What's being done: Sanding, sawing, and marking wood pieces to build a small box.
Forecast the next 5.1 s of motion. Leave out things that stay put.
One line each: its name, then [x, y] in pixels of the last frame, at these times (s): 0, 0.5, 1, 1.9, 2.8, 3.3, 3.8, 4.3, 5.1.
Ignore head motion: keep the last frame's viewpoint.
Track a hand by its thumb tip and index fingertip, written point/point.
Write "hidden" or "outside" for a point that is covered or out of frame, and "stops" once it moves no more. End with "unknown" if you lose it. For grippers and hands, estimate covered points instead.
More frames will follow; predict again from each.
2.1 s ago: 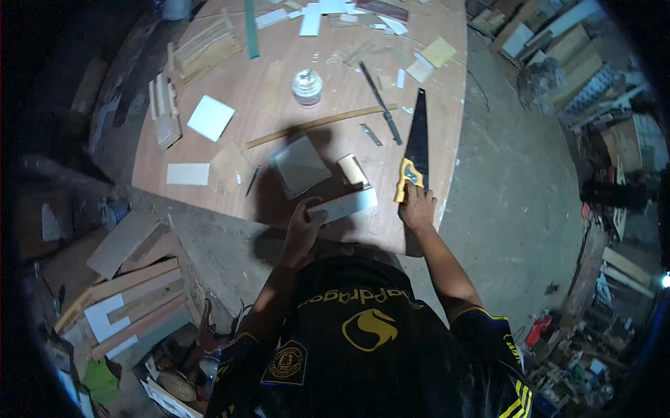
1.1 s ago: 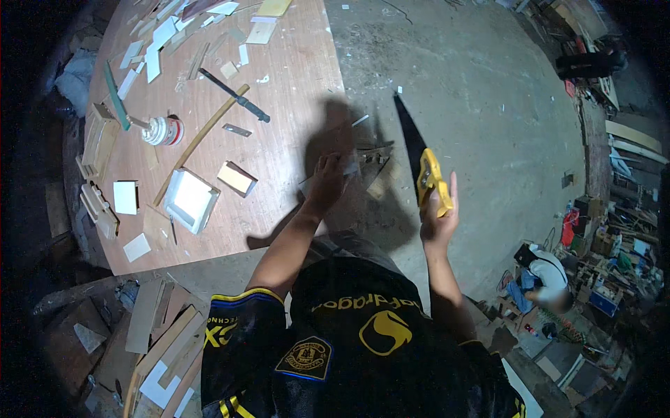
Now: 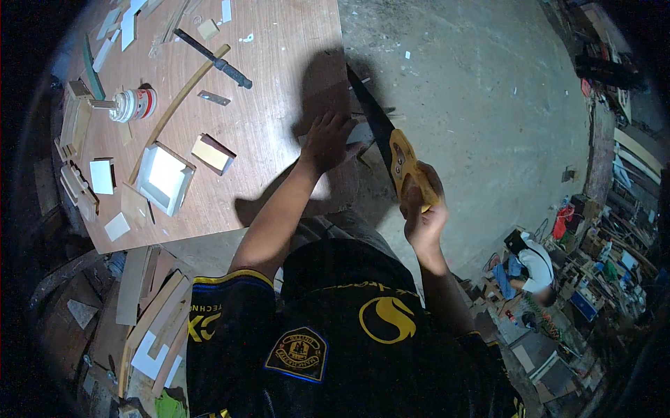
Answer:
hand saw with yellow handle: [387, 140] [389, 143] [387, 143] [382, 137] [386, 198] [442, 228] [387, 149] stops
left hand: [361, 144]/[355, 121] [360, 144]/[355, 122] [360, 142]/[356, 122] [354, 148]/[358, 125] [347, 147]/[354, 128] [351, 141]/[348, 121] [351, 143]/[352, 121] [349, 145]/[355, 123] [350, 151]/[354, 129]
right hand: [416, 189]/[421, 168] [416, 190]/[422, 170] [413, 192]/[418, 173] [383, 182]/[389, 160] [388, 259]/[394, 241] [432, 301]/[446, 283] [394, 206]/[403, 187] [395, 208]/[402, 191] [393, 204]/[401, 181]

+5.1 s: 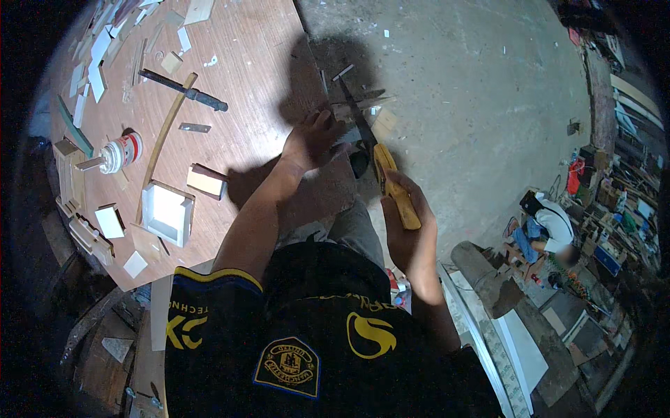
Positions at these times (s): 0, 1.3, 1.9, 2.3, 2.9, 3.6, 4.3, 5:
hand saw with yellow handle: [374, 145] [374, 130] [378, 141] [390, 151] [397, 162] [400, 187] [391, 153] [382, 138]
right hand: [390, 202]/[394, 177] [394, 184]/[395, 162] [400, 202]/[403, 169] [409, 214]/[415, 177] [412, 236]/[423, 194] [419, 251]/[434, 213] [409, 220]/[422, 178] [399, 193]/[408, 161]

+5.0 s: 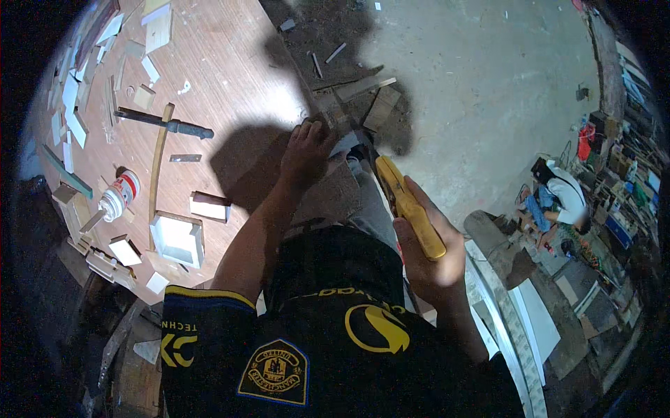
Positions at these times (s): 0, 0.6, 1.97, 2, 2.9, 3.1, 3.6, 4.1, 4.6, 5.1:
hand saw with yellow handle: [379, 164] [375, 158] [377, 157] [378, 157] [378, 174] [382, 169] [384, 182] [397, 194] [407, 208] [413, 215]
left hand: [340, 155]/[339, 132] [339, 153]/[341, 127] [339, 143]/[334, 124] [339, 143]/[334, 123] [334, 144]/[320, 117] [341, 148]/[330, 122] [339, 149]/[332, 126] [335, 137]/[324, 122] [336, 141]/[324, 126] [340, 145]/[335, 121]
right hand: [400, 224]/[409, 187] [396, 213]/[402, 173] [403, 212]/[410, 180] [403, 211]/[410, 179] [392, 228]/[403, 194] [394, 225]/[405, 191] [397, 242]/[407, 204] [411, 263]/[422, 225] [417, 280]/[433, 239] [432, 284]/[446, 241]

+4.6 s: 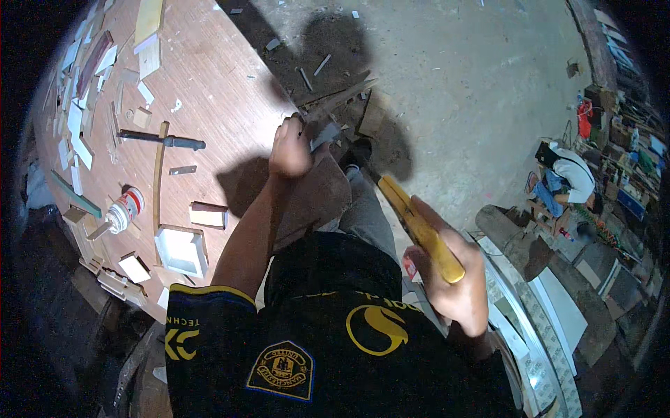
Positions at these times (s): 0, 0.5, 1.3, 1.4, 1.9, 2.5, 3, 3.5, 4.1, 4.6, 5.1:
hand saw with yellow handle: [382, 182] [391, 190] [387, 183] [383, 185] [394, 182] [378, 175] [374, 178] [368, 156] [362, 156] [354, 152] [354, 148]
left hand: [321, 141]/[308, 128] [325, 143]/[316, 121] [325, 144]/[319, 122] [326, 144]/[319, 122] [325, 145]/[316, 125] [320, 132]/[312, 125] [298, 112]/[292, 103] [309, 115]/[294, 105] [302, 116]/[297, 111] stops
right hand: [406, 258]/[415, 211] [423, 261]/[430, 211] [421, 257]/[432, 202] [421, 259]/[431, 204] [425, 253]/[431, 203] [406, 255]/[415, 193] [401, 254]/[413, 197] [392, 222]/[399, 181] [384, 222]/[384, 173] [381, 225]/[388, 178] [384, 214]/[386, 165]

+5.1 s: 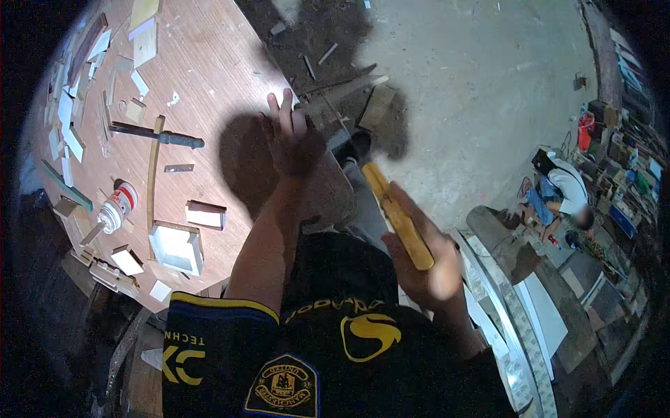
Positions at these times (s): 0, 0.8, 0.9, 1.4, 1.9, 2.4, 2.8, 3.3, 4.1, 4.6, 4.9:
hand saw with yellow handle: [368, 167] [373, 167] [366, 168] [371, 169] [381, 175] [388, 179] [394, 190] [387, 188] [387, 180] stops
right hand: [393, 237]/[401, 190] [393, 248]/[410, 190] [392, 247]/[411, 188] [397, 248]/[404, 198] [410, 262]/[420, 204] [418, 269]/[431, 207] [433, 273]/[436, 213] [430, 259]/[429, 206] [425, 257]/[426, 200] [409, 251]/[418, 194] [411, 252]/[416, 195]

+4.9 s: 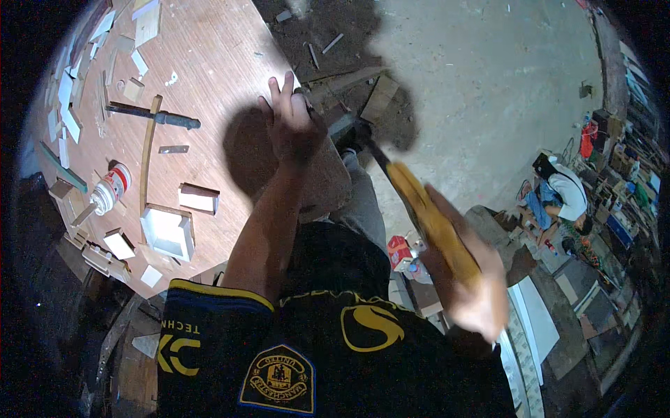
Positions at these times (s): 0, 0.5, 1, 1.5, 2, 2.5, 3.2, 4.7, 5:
hand saw with yellow handle: [390, 168] [389, 176] [383, 168] [376, 155] [382, 156] [386, 162] [387, 173] [393, 173] [388, 168]
white rectangular wood strip: [339, 125] [337, 127] [336, 125] [336, 122] [335, 124] [338, 123] [329, 124] [323, 120] [323, 119]
left hand: [305, 101]/[303, 100] [312, 102]/[302, 101] [311, 103]/[301, 97] [320, 99]/[301, 98] [315, 106]/[301, 106] [307, 109]/[304, 106] [303, 109]/[302, 105] stops

